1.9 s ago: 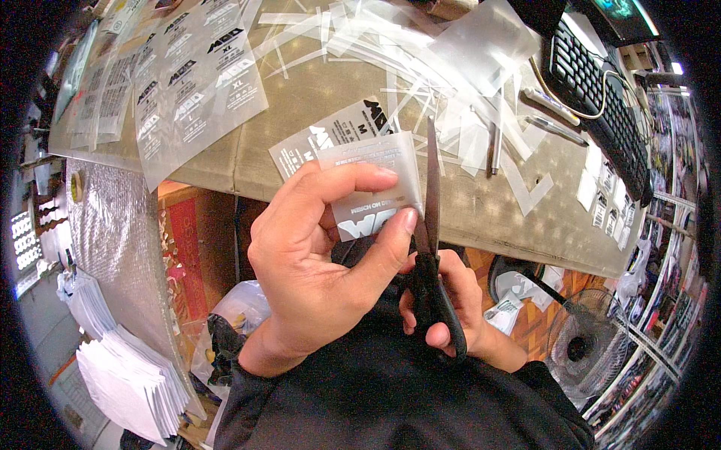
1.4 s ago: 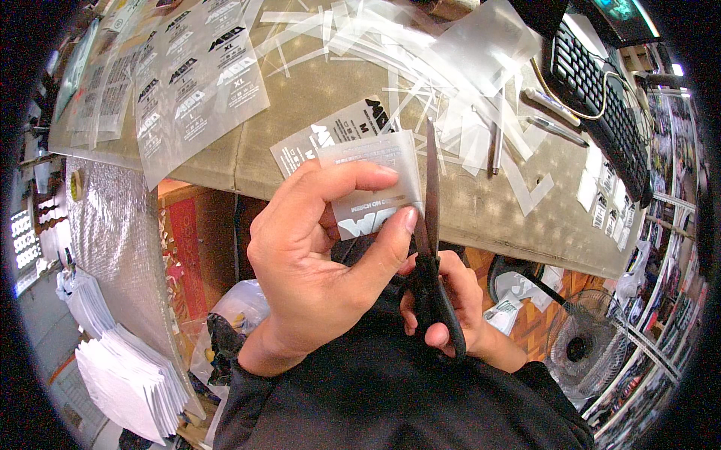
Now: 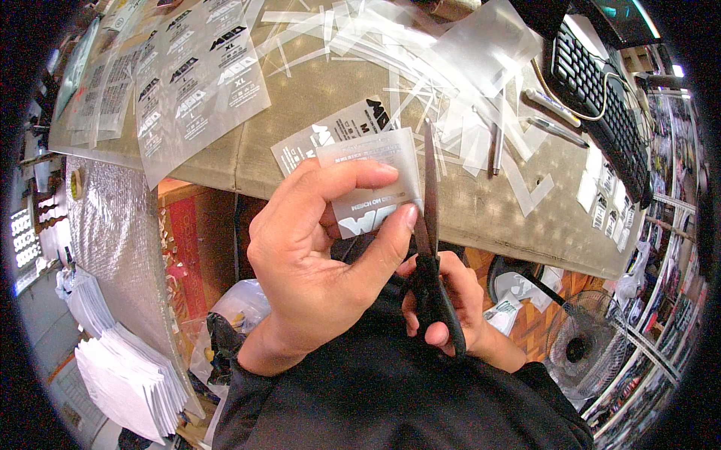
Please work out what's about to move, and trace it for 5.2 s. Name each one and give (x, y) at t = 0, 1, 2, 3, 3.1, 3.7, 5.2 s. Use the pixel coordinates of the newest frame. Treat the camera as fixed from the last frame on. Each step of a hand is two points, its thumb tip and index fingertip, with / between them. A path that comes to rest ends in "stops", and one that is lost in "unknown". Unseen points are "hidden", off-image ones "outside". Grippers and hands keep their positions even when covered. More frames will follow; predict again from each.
black-handled scissors: (427, 262) (426, 263) (457, 239) (474, 252) (473, 253) (467, 252) (540, 195)
small translucent label with black logo: (370, 183) (369, 184) (423, 171) (443, 184) (441, 186) (433, 183) (488, 219)
left hand: (401, 208)/(383, 174) (395, 219)/(377, 173) (435, 201)/(431, 164) (408, 203)/(450, 182) (406, 203)/(448, 183) (402, 215)/(441, 186) (467, 213)/(495, 207)
right hand: (423, 338)/(406, 261) (414, 340)/(403, 265) (436, 306)/(435, 245) (481, 314)/(454, 253) (479, 315)/(454, 254) (458, 317)/(451, 255) (513, 241)/(517, 197)

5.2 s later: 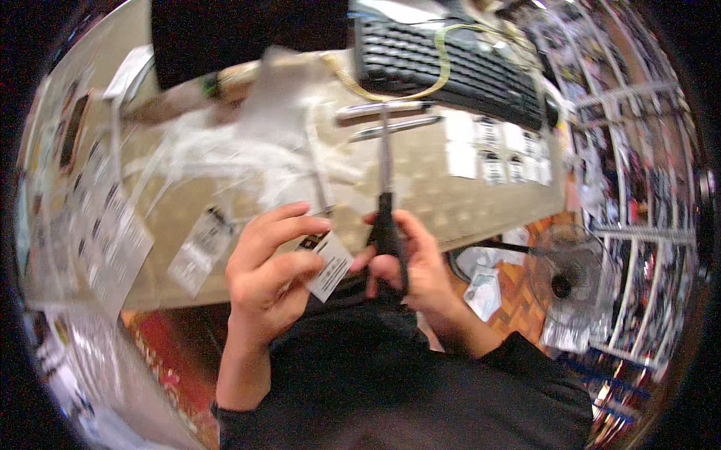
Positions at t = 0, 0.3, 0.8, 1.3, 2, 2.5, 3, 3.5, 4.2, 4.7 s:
black-handled scissors: (385, 208) (501, 182) (527, 157) (343, 300) (273, 316) (271, 314) (273, 313) (278, 310) (287, 294) (321, 282)
small translucent label with black logo: (326, 262) (459, 194) hidden hidden hidden hidden hidden hidden hidden hidden
small translucent label with white logo: (184, 269) (184, 269) (184, 269) (160, 283) (200, 291) (204, 291) (203, 292) (204, 291) (220, 282) (214, 283)
small translucent label with black M logo: (212, 229) (212, 229) (212, 229) (179, 242) (228, 259) (231, 259) (232, 259) (227, 259) (181, 202) (181, 202)
left hand: (311, 263)/(319, 254) (319, 247)/(324, 222) (212, 267)/(191, 239) (187, 273)/(148, 252) (224, 295)/(202, 278) (226, 293)/(204, 276) (225, 295)/(204, 276) (228, 293)/(204, 275) (227, 294)/(210, 273) (230, 292)/(213, 281)
right hand: (368, 266)/(370, 219) (464, 210)/(486, 180) (515, 179)/(533, 160) (355, 347)/(343, 298) (285, 363)/(275, 321) (282, 361)/(272, 317) (283, 362)/(274, 317) (285, 363)/(277, 318) (290, 346)/(286, 304) (326, 332)/(319, 292)

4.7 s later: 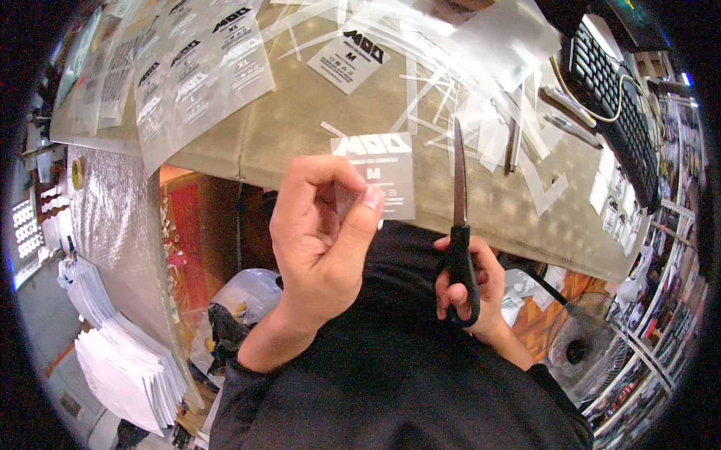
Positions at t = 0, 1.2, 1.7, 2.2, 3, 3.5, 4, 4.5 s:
black-handled scissors: (460, 234) (441, 238) (439, 237) (440, 229) (463, 250) (460, 263) (466, 253) (581, 218)
small translucent label with white logo: (374, 175) (411, 162) (405, 160) (414, 154) (413, 164) (411, 169) (414, 161) (471, 202)
left hand: (376, 197)/(363, 172) (429, 191)/(398, 184) (424, 191)/(392, 184) (430, 184)/(405, 169) (406, 174)/(410, 155) (401, 189)/(406, 189) (406, 185)/(410, 182) (438, 212)/(447, 186)
right hand: (448, 293)/(441, 243) (418, 312)/(422, 232) (409, 307)/(419, 236) (408, 291)/(422, 232) (473, 316)/(441, 254) (470, 335)/(435, 262) (474, 325)/(439, 250) (502, 247)/(551, 193)

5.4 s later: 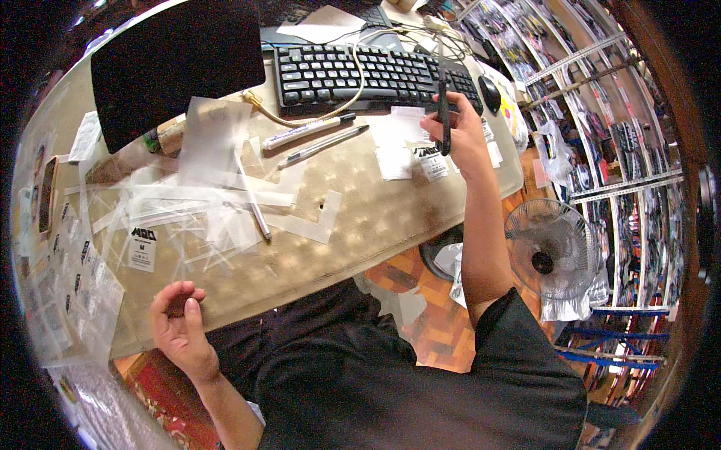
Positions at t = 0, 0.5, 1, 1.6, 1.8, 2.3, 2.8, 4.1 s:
black-handled scissors: (443, 99) (473, 140) (330, 245) (286, 313) (273, 317) (268, 331) (293, 335) (299, 338)
small translucent label with black M logo: (142, 247) (142, 247) (141, 262) (188, 288) (183, 287) (199, 306) (230, 324) (221, 337)
left hand: (190, 301)/(177, 284) (151, 283)/(137, 273) (146, 283)/(130, 269) (177, 294)/(160, 279) (186, 297)/(160, 283) (200, 323)/(199, 316) (226, 344)/(220, 330) (214, 348)/(211, 333)
right hand: (425, 122)/(438, 101) (462, 158)/(458, 140) (321, 299)/(323, 245) (308, 357)/(284, 318) (298, 358)/(276, 321) (296, 377)/(271, 333) (327, 383)/(294, 334) (327, 388)/(294, 338)

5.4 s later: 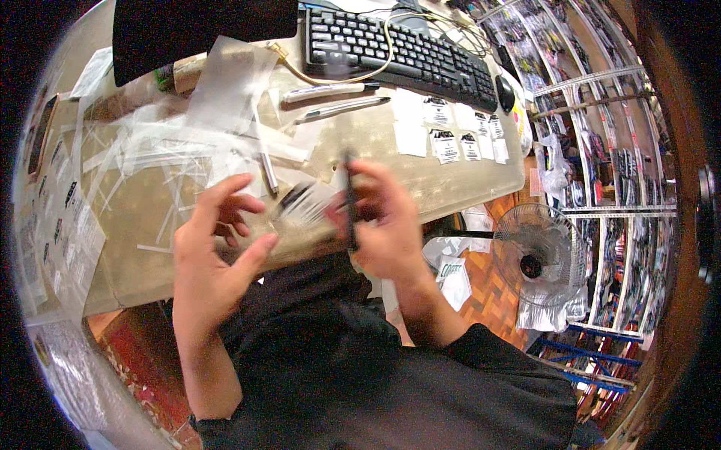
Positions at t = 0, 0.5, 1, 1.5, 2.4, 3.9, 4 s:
black-handled scissors: (349, 191) (496, 122) (469, 168) (408, 146) (305, 233) (324, 147) (324, 145)
small translucent label with black M logo: (306, 205) (464, 116) hidden hidden hidden hidden hidden
large translucent sheet of printed labels: (65, 231) (65, 231) (65, 231) (68, 227) (115, 217) (80, 221) (80, 221)
clear plastic bag of scraps: (182, 430) (182, 430) (182, 430) (182, 430) (182, 430) (191, 401) (186, 399)
left hand: (263, 235)/(248, 180) (176, 268)/(153, 250) (75, 262)/(57, 254) (83, 278)/(60, 275) (144, 309)/(125, 268) (162, 340)/(161, 346) (161, 332)/(160, 338)
right hand: (337, 216)/(348, 167) (479, 126)/(489, 125) (451, 186)/(453, 163) (388, 170)/(394, 142) (306, 300)/(301, 233) (330, 208)/(321, 150) (331, 210)/(322, 150)

